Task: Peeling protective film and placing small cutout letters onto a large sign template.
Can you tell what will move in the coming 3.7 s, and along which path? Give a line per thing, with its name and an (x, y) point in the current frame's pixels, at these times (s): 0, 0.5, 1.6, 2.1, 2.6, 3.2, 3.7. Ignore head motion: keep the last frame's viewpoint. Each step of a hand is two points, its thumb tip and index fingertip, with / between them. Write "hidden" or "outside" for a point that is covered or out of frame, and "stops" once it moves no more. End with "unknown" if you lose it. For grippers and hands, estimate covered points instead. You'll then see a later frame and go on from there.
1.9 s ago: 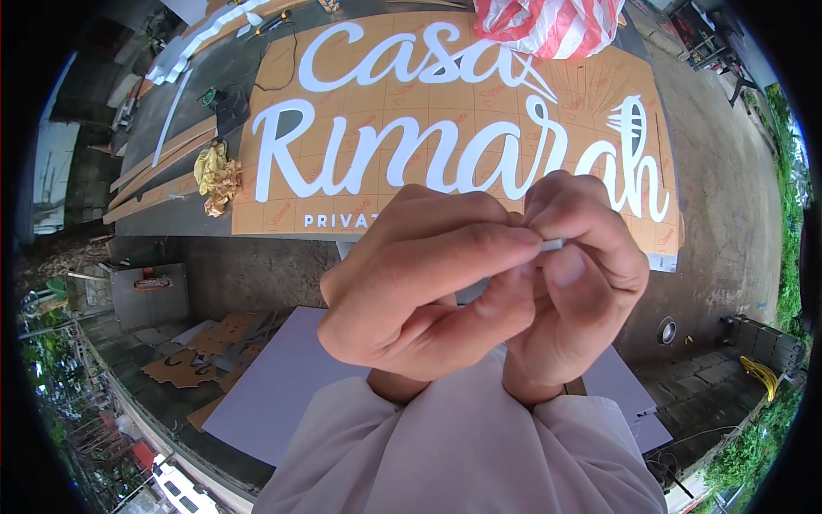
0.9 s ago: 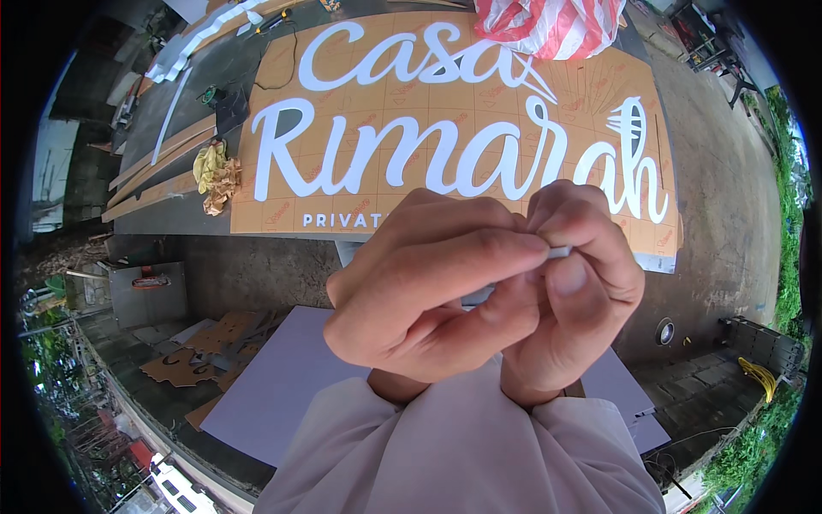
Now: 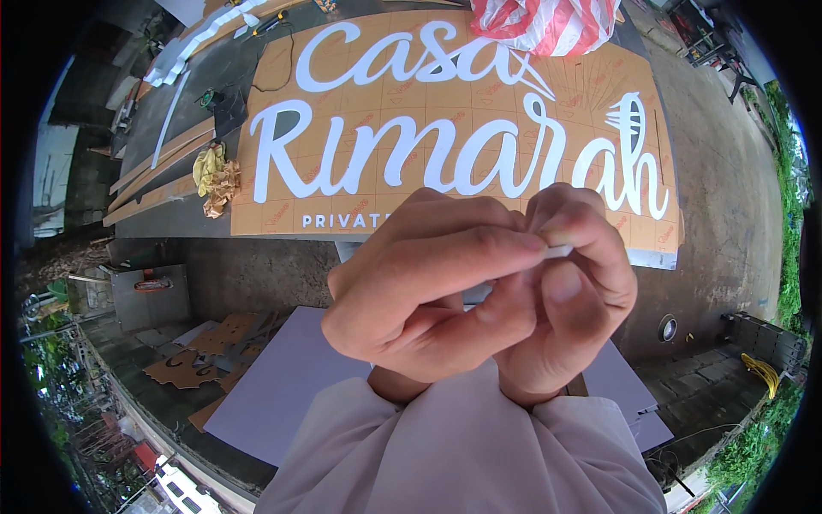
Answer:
small white letter R: (556, 252) (555, 244) (558, 243) (559, 243) (554, 241) (525, 221) (490, 189)
left hand: (523, 255)/(518, 227) (521, 254)/(520, 227) (521, 249)/(521, 220) (521, 249)/(519, 221) (509, 255)/(511, 223) (522, 242)/(491, 208) (475, 212)/(465, 185)
right hand: (553, 268)/(534, 231) (549, 252)/(538, 212) (534, 255)/(549, 212) (531, 256)/(544, 208) (530, 253)/(548, 209) (514, 244)/(525, 204) (500, 205)/(493, 176)

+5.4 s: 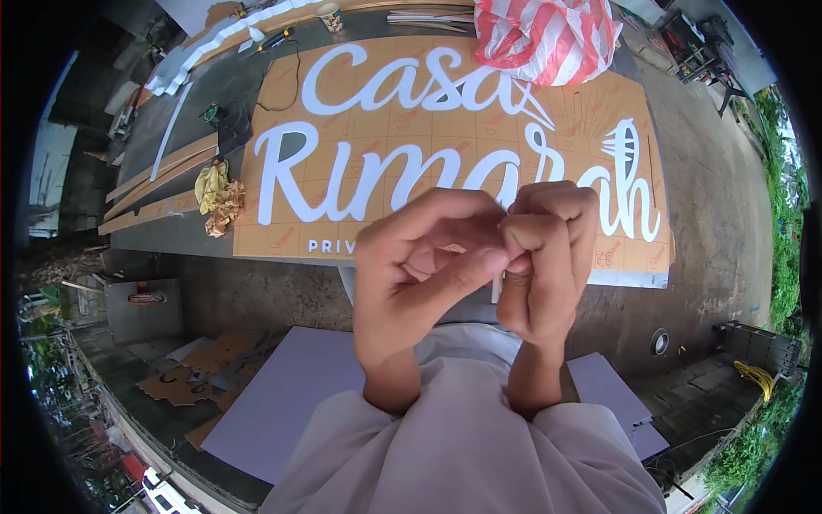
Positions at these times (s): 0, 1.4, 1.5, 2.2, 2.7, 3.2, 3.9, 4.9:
small white letter R: (498, 280) (476, 272) (477, 273) (493, 259) (460, 233) (374, 204) (417, 249) hidden
brown protective film piece: hidden (490, 290) (491, 292) (515, 273) (490, 258) (506, 257) hidden hidden
left hand: (491, 242)/(495, 234) (464, 280)/(429, 204) (464, 281)/(423, 196) (474, 253)/(424, 208) (453, 223)/(375, 209) (353, 204)/(309, 198) (416, 246)/(417, 241) (448, 256)/(444, 243)
right hand: (493, 247)/(502, 233) (484, 266)/(496, 253) (484, 269)/(500, 256) (519, 242)/(522, 253) (498, 254)/(507, 252) (519, 257)/(526, 246) (555, 335)/(550, 335) (543, 343)/(541, 339)

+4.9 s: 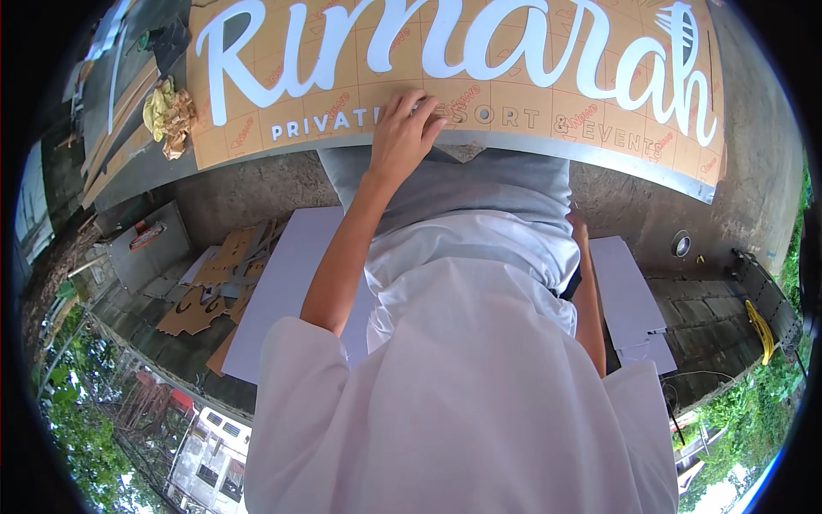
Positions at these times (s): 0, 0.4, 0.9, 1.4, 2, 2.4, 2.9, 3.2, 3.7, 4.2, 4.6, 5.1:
left hand: (443, 121)/(436, 105) (442, 123)/(430, 116) (377, 49)/(363, 20) unknown
right hand: (562, 220)/(560, 214) (564, 219)/(563, 214) (424, 52)/(407, 25) unknown

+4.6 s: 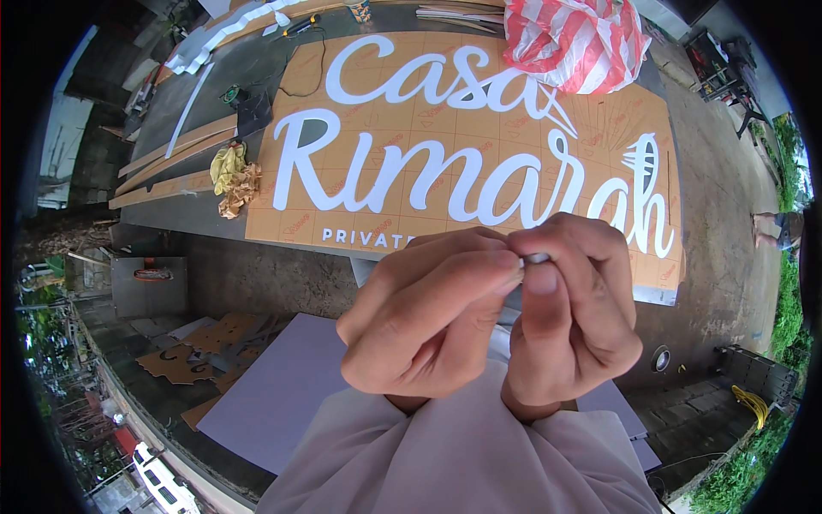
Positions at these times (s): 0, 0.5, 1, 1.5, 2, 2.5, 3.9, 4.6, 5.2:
small white letter E: (533, 258) (544, 273) (544, 279) (545, 291) (534, 278) (476, 268) (473, 264) hidden hidden
left hand: (507, 261)/(491, 248) (515, 274)/(502, 264) (519, 281)/(506, 278) (516, 286)/(506, 278) (500, 277)/(493, 267) (474, 271)/(455, 232) (493, 261)/(478, 222) (329, 282)/(309, 274) (311, 308)/(292, 301)
right hand: (512, 269)/(528, 238) (537, 283)/(548, 240) (556, 285)/(541, 251) (536, 288)/(548, 260) (539, 284)/(537, 252) (518, 282)/(499, 252) (564, 234)/(532, 197) (396, 187)/(390, 160) (318, 209)/(321, 166)

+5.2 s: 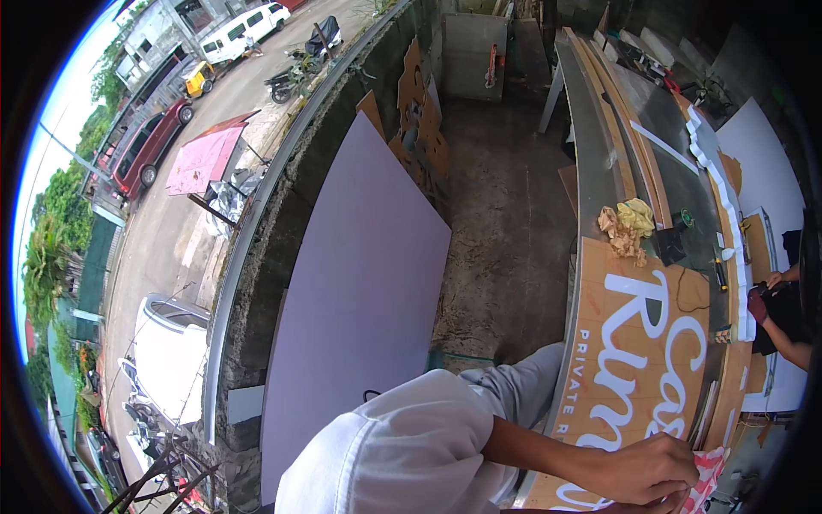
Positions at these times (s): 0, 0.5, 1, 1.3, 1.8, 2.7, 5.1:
left hand: (674, 488)/(680, 483) (659, 491)/(677, 487) outside outside outside outside outside
right hand: (694, 479)/(701, 469) (653, 511)/(659, 498) outside outside outside outside outside

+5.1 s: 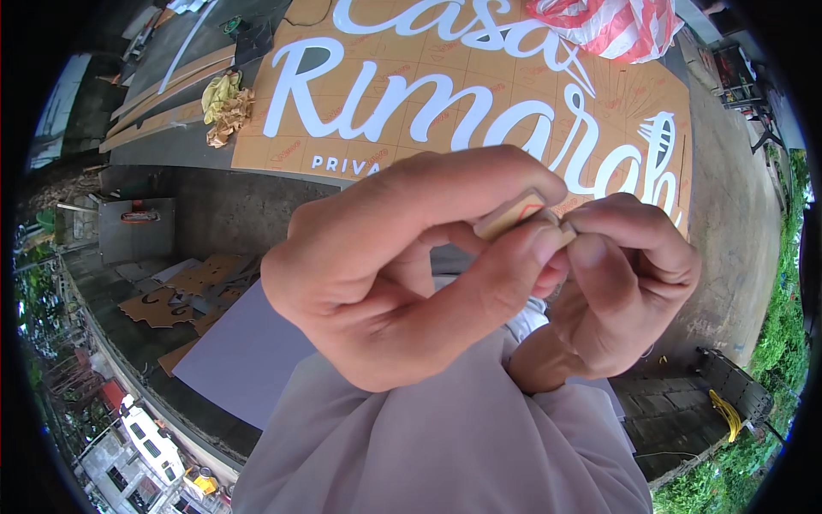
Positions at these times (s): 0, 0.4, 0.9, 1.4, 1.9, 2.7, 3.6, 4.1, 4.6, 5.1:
small white letter E: (527, 217) (560, 233) (555, 241) (537, 242) (518, 283) (552, 233) (616, 264) (590, 248) (575, 267) (573, 213)
left hand: (529, 226)/(521, 161) (570, 254)/(564, 189) (561, 253)/(569, 199) (528, 247)/(531, 196) (512, 290)/(516, 241) (543, 241)/(524, 191) (588, 265)/(574, 225) (565, 251)/(544, 209) (537, 297)/(511, 238) (536, 227)/(517, 180)
right hand: (587, 242)/(578, 216) (606, 264)/(600, 230) (603, 271)/(599, 243) (589, 263)/(585, 244) (572, 283)/(575, 286) (607, 294)/(598, 237) (630, 283)/(640, 250) (629, 267)/(631, 232) (597, 290)/(604, 257) (589, 235)/(636, 213)

